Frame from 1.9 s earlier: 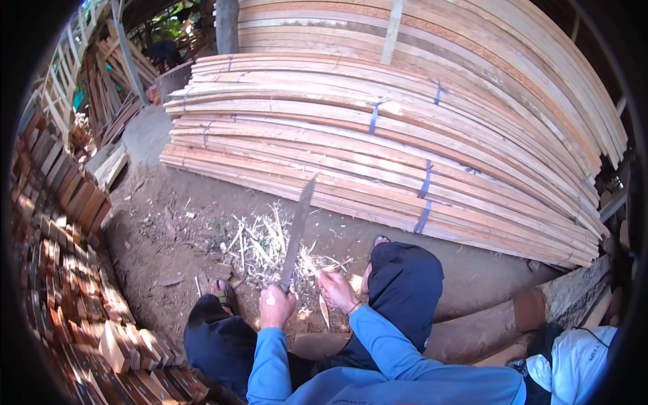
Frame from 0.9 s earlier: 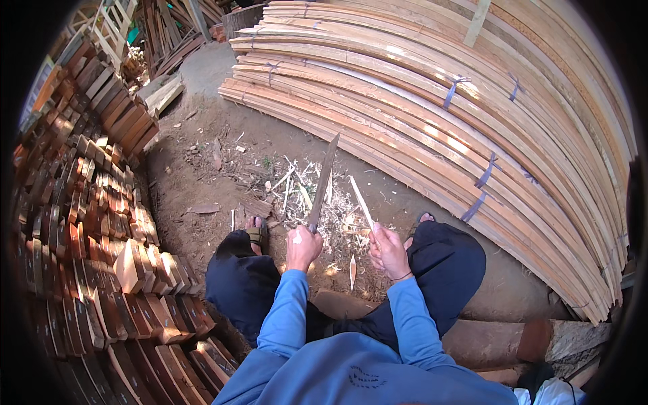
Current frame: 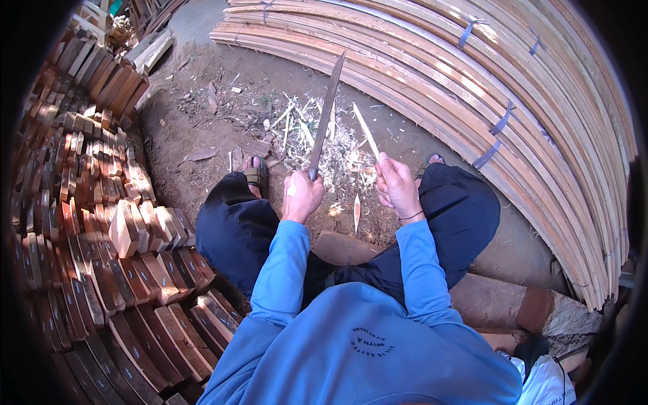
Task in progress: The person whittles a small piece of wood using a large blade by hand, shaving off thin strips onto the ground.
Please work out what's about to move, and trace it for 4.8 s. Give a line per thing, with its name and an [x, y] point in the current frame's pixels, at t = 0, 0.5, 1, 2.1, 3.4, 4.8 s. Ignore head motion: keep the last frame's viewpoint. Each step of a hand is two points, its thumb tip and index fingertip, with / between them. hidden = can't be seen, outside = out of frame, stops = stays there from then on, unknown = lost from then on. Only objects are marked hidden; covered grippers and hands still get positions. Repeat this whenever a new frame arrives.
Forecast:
large machete blade: [326, 115] [345, 121] [342, 124] [347, 127] [329, 113] [273, 117]
pointed pale wood stick: [369, 137] [359, 154] [356, 154] [358, 158] [352, 151] [356, 157]
left hand: [317, 175]/[310, 185] [324, 187]/[318, 190] [323, 191]/[316, 195] [321, 190]/[313, 193] [318, 182]/[311, 188] [289, 159]/[286, 169]
right hand: [382, 154]/[379, 174] [368, 162]/[367, 179] [360, 162]/[356, 176] [366, 164]/[363, 181] [366, 166]/[363, 184] [373, 176]/[371, 193]

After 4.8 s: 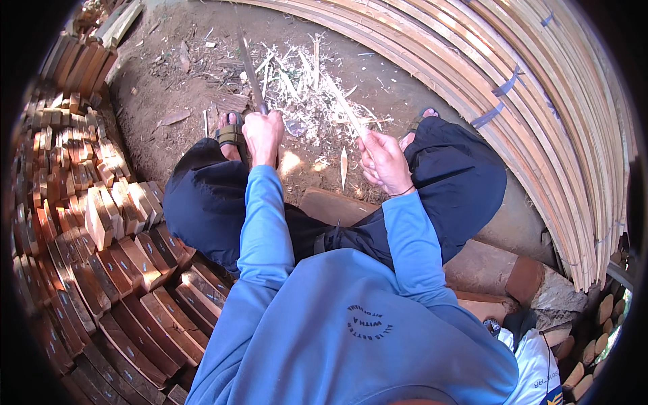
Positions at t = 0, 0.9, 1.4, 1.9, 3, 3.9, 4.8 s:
large machete blade: [250, 67] [305, 68] [327, 65] [353, 87] [356, 71] [322, 41] [356, 16]
pointed pale wood stick: [346, 109] [355, 108] [349, 104] [351, 123] [353, 110] [350, 80] [349, 53]
left hand: [269, 113]/[266, 124] [300, 132]/[290, 139] [308, 131]/[299, 135] [314, 150]/[307, 151] [310, 137]/[305, 134] [305, 116]/[297, 119] [306, 91]/[295, 88]
right hand: [365, 131]/[363, 150] [366, 125]/[363, 140] [362, 122]/[361, 140] [354, 124]/[355, 141] [360, 119]/[359, 135] [362, 92]/[362, 113] [363, 69]/[367, 91]

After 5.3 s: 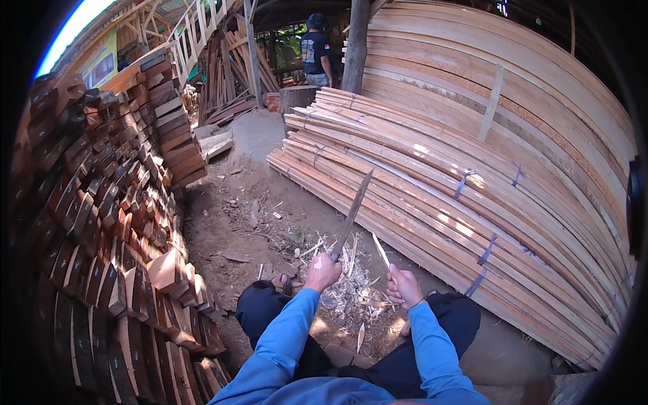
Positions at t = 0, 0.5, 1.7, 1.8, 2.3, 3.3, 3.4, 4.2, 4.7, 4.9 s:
large machete blade: [352, 215] [367, 227] [384, 247] [388, 245] [379, 240] [347, 231] [343, 230] [365, 234] [380, 252] [374, 242]
pointed pale wood stick: [383, 253] [371, 259] [370, 253] [373, 251] [373, 260] [369, 267] [375, 263] [373, 272] stops
left hand: [337, 263]/[329, 265] [342, 274]/[335, 274] [347, 289]/[343, 289] [348, 289]/[344, 289] [342, 277]/[335, 274] [335, 273]/[326, 273] [334, 272]/[325, 275] [339, 277]/[332, 277] [343, 290]/[338, 290] [343, 288]/[338, 288]
right hand: [392, 264]/[390, 279] [379, 266]/[378, 281] [381, 265]/[378, 280] [381, 265]/[379, 279] [381, 273]/[381, 286] [377, 282]/[377, 293] [380, 280]/[380, 291] stops

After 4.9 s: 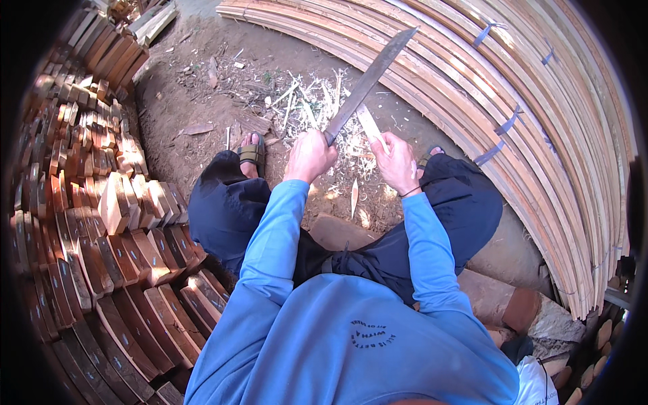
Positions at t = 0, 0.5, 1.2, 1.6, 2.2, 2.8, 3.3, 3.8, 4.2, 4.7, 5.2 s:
large machete blade: [368, 83] [326, 53] [373, 80] [316, 62] [370, 83] [383, 98] [331, 65] [370, 84] [379, 90] [374, 86] [312, 59]
pointed pale wood stick: [368, 123] [371, 117] [377, 116] [378, 114] [377, 123] [380, 121] [374, 120] [373, 126] [373, 115] [368, 118] [369, 122]
left hand: [328, 146]/[322, 146] [315, 115]/[306, 122] [326, 144]/[319, 144] [312, 123]/[302, 131] [328, 144]/[320, 144] [332, 160]/[323, 159] [319, 128]/[309, 136] [330, 146]/[322, 147] [333, 153]/[323, 158] [329, 152]/[319, 148] [307, 123]/[297, 127]
right hand: [372, 138]/[378, 146] [382, 142]/[382, 155] [387, 123]/[379, 143] [394, 131]/[387, 153] [392, 129]/[381, 153] [393, 127]/[383, 150] [395, 134]/[386, 157] [390, 131]/[379, 154] [388, 126]/[379, 147] [380, 136]/[378, 152] [378, 147]/[379, 155]

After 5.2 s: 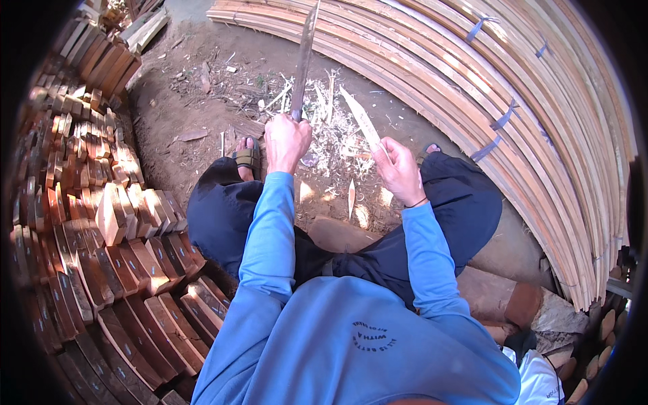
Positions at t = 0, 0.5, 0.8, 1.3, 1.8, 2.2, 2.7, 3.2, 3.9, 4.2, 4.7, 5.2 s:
large machete blade: [304, 61] [380, 98] [363, 76] [345, 74] [376, 83] [307, 57] [376, 90] [343, 76] [342, 66] [340, 74] [353, 74] [383, 104]
pointed pale wood stick: [363, 123] [369, 120] [365, 123] [368, 114] [372, 119] [373, 121] [373, 120] [377, 117] [366, 123] [377, 119] [372, 126] [378, 118]
left hand: [301, 125]/[292, 129] [326, 157]/[318, 157] [319, 139]/[312, 140] [324, 141]/[313, 149] [332, 144]/[323, 149] [308, 117]/[300, 125] [330, 149]/[320, 150] [323, 140]/[312, 150] [321, 130]/[312, 133] [327, 135]/[315, 144] [324, 139]/[317, 141] [326, 158]/[317, 160]
right hand: [373, 147]/[374, 155] [371, 138]/[376, 144] [368, 144]/[373, 148] [369, 137]/[375, 140] [374, 141]/[376, 148] [381, 153]/[380, 164] [383, 139]/[378, 153] [390, 133]/[382, 150] [387, 142]/[381, 161] [394, 132]/[384, 151] [389, 138]/[383, 159] [382, 138]/[380, 152]

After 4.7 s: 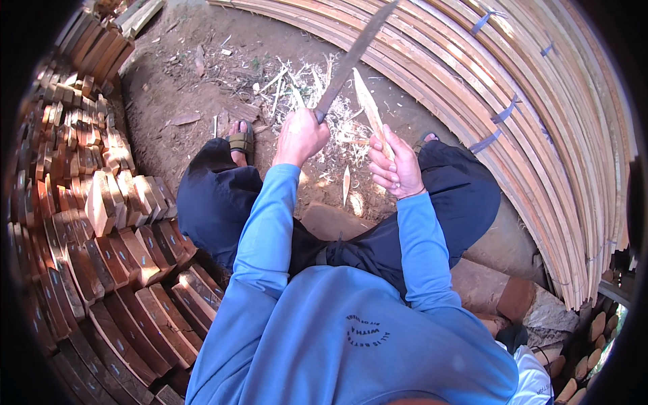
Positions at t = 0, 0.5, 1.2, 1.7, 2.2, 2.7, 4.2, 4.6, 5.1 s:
large machete blade: [351, 58] [381, 89] [323, 55] [372, 69] [339, 58] [368, 62] [369, 59] [355, 55] [321, 51]
left hand: [320, 124]/[312, 126] [321, 143]/[312, 146] [309, 119]/[298, 125] [325, 133]/[311, 138] [322, 121]/[309, 131] [326, 129]/[316, 133] [317, 116]/[309, 118] [326, 117]/[313, 124] [312, 112]/[299, 121]
right hand: [388, 125]/[380, 146] [380, 125]/[378, 138] [374, 129]/[380, 135] [371, 127]/[377, 134] [372, 127]/[373, 137] [369, 132]/[370, 142] [373, 139]/[374, 144] [377, 133]/[375, 141] [382, 133]/[374, 151]

